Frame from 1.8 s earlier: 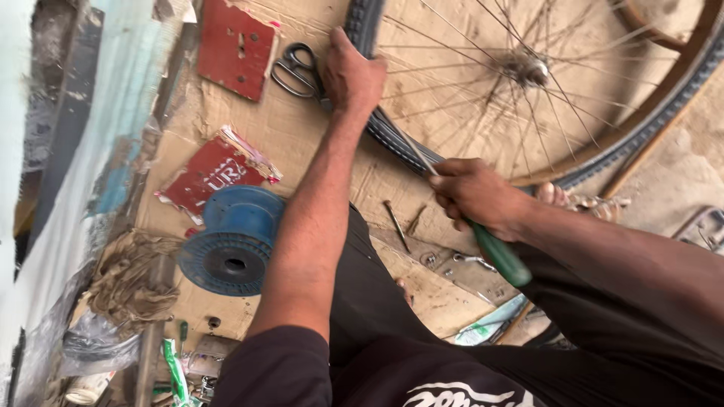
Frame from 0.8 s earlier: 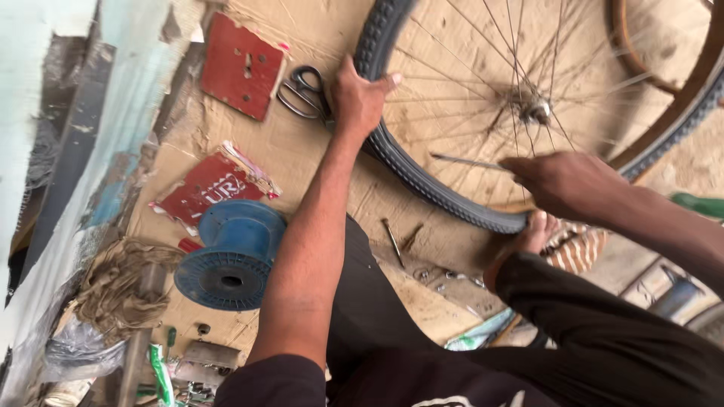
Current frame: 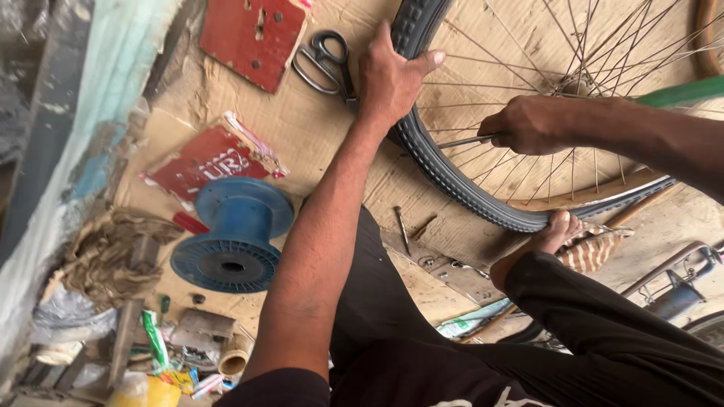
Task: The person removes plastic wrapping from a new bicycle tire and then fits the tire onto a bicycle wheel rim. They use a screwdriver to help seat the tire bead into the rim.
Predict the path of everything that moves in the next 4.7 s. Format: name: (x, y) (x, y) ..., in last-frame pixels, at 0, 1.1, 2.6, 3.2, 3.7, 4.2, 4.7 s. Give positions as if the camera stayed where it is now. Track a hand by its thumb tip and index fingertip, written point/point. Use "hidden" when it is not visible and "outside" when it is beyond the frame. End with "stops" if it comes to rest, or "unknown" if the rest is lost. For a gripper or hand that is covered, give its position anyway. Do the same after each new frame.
long green-handled screwdriver: (579, 118) (356, 295) (546, 143) (428, 253) (398, 221) (442, 199) (583, 115)
spoked bicycle wheel with black tire: (577, 86) (581, 102) (577, 94) (581, 103) (584, 103) (582, 95) (576, 90)
left hand: (444, 55)/(404, 38) (443, 47)/(388, 12) (451, 47)/(405, 16) (439, 68)/(419, 46) (443, 49)/outside (436, 44)/outside (438, 52)/(398, 54)
right hand: (483, 149)/(475, 142) (344, 267)/(319, 265) (507, 162)/(498, 151) (415, 224)/(408, 221) (403, 173)/(403, 161) (408, 179)/(421, 199) (517, 140)/(534, 136)

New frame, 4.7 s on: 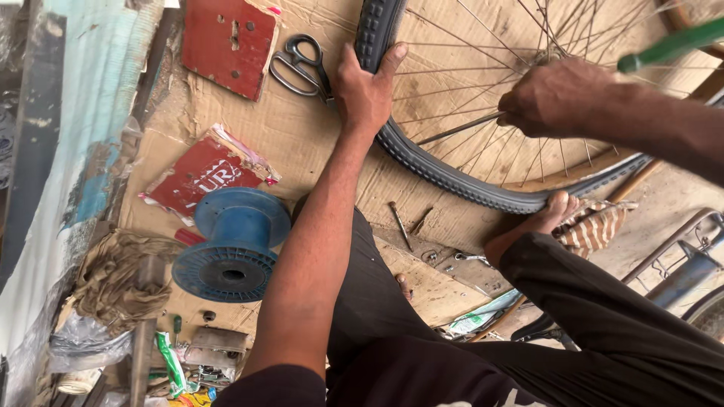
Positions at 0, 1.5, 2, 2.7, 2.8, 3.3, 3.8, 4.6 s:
long green-handled screwdriver: (566, 90) (439, 261) (402, 231) (409, 233) (420, 236) (542, 286) (576, 113) (559, 122)
spoked bicycle wheel with black tire: (552, 66) (560, 75) (559, 76) (553, 69) (553, 69) (549, 67) (557, 73) (564, 76)
left hand: (411, 45)/(375, 52) (408, 63)/(379, 57) (410, 61)/(340, 30) (397, 80)/(340, 54) (397, 80)/(341, 54) (391, 85)/(342, 62) (394, 91)/(345, 69) (396, 102)/(353, 79)
right hand: (503, 123)/(520, 118) (418, 222)/(414, 232) (392, 193)/(390, 185) (394, 197)/(396, 193) (402, 198)/(405, 186) (472, 236)/(456, 210) (509, 136)/(514, 144) (462, 177)/(475, 172)

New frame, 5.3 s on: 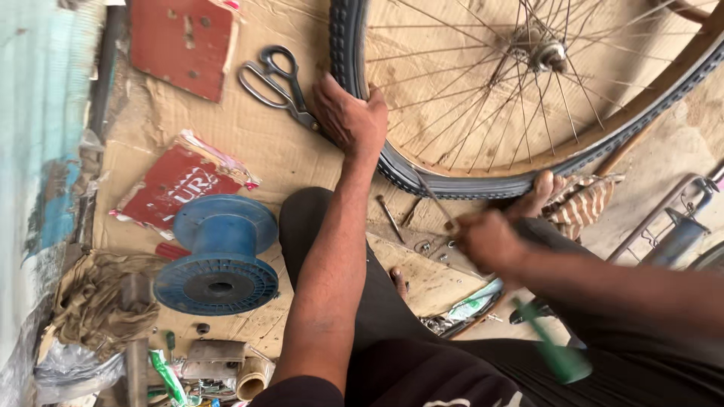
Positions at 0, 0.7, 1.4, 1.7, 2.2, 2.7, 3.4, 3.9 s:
long green-handled screwdriver: (493, 269) (423, 234) (410, 227) (417, 238) (467, 238) (610, 178) (569, 106) (508, 272)
spoked bicycle wheel with black tire: (541, 50) (550, 59) (561, 53) (562, 56) (553, 48) (556, 54) (558, 57) (553, 62)
left hand: (375, 83)/(323, 66) (381, 57)/(313, 32) (404, 25)/outside (412, 61)/(335, 31) (393, 66)/(332, 37) (392, 75)/(332, 50) (392, 78)/(336, 52) (389, 84)/(333, 63)
right hand: (453, 232)/(448, 228) (401, 199)/(407, 202) (397, 179)/(396, 190) (398, 188)/(406, 184) (429, 199)/(426, 180) (551, 181)/(536, 171) (529, 138)/(525, 136) (473, 220)/(479, 228)

